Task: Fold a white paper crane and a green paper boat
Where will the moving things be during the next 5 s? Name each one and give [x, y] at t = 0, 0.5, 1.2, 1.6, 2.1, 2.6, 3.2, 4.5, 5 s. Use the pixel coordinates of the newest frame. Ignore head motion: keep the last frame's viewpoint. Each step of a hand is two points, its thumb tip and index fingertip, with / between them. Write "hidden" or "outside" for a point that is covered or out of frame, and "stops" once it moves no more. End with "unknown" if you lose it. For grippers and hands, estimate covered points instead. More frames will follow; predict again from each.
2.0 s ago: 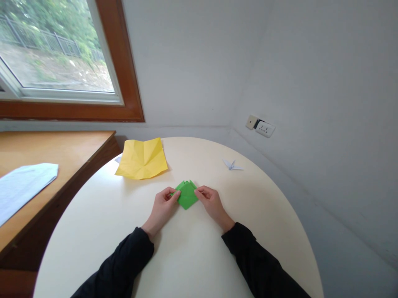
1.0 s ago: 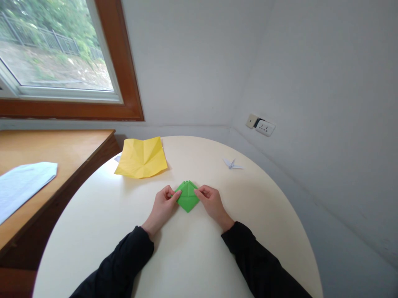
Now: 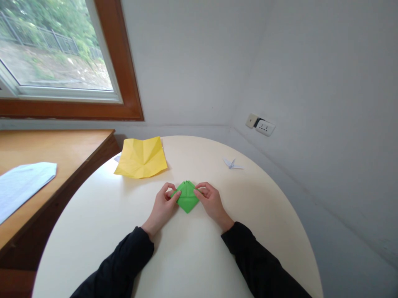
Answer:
left hand: [183, 191]/[176, 193] [183, 190]/[183, 189] [182, 191]/[176, 197] [182, 191]/[173, 198] [179, 199]/[186, 188] [180, 191]/[182, 187] [182, 191]/[183, 196] [180, 198]/[183, 190] [184, 194]/[184, 193]
right hand: [193, 191]/[196, 190] [194, 190]/[196, 190] [197, 186]/[200, 191] [196, 187]/[200, 190] [197, 187]/[198, 187] [203, 186]/[193, 183] [195, 192]/[198, 195] [195, 191]/[195, 188] [198, 186]/[196, 188]

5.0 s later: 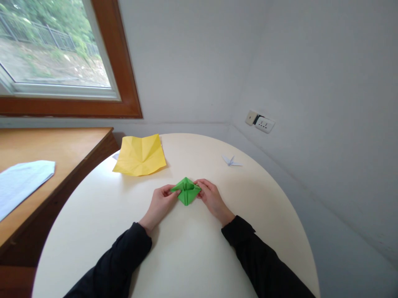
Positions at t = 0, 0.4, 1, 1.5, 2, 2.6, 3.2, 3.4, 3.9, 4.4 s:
green paper boat: [187, 191] [188, 187] [189, 190] [190, 190] [189, 190] [190, 190] [198, 196] [217, 197] [247, 183] [249, 185]
left hand: [183, 191]/[183, 190] [181, 188]/[181, 184] [182, 193]/[182, 181] [179, 190]/[180, 190] [173, 188]/[172, 196] [171, 187]/[174, 178] [168, 184]/[167, 177] stops
right hand: [197, 182]/[194, 185] [195, 184]/[193, 178] [195, 189]/[195, 175] [200, 184]/[197, 177] [203, 183]/[200, 175] [207, 188]/[198, 176] [218, 188]/[212, 189] [237, 185]/[232, 187] [268, 177]/[261, 177] [281, 164]/[277, 159]

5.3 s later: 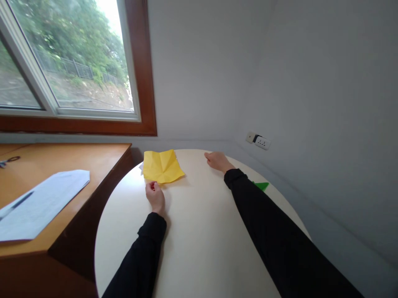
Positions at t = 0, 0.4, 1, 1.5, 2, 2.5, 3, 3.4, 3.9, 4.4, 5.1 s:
yellow paper sheet: [162, 167] [162, 167] [175, 132] [199, 171] [178, 219] [188, 231] [189, 227] [187, 225] [189, 228] [189, 230] [189, 226]
right hand: [210, 159]/[207, 158] [182, 177]/[180, 178] [202, 123]/[203, 122] [195, 198]/[194, 203] [176, 274]/[178, 271] [181, 219]/[173, 211] [204, 207]/[198, 198] [210, 216]/[206, 204] [214, 222]/[211, 207] [222, 223]/[217, 209] [223, 224]/[218, 210]

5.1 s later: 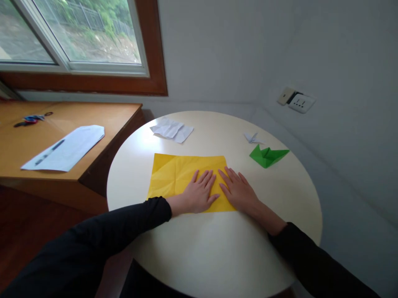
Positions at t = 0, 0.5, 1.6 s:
left hand: [220, 194]/[216, 176] [179, 171]/[176, 159] [223, 189]/[219, 173]

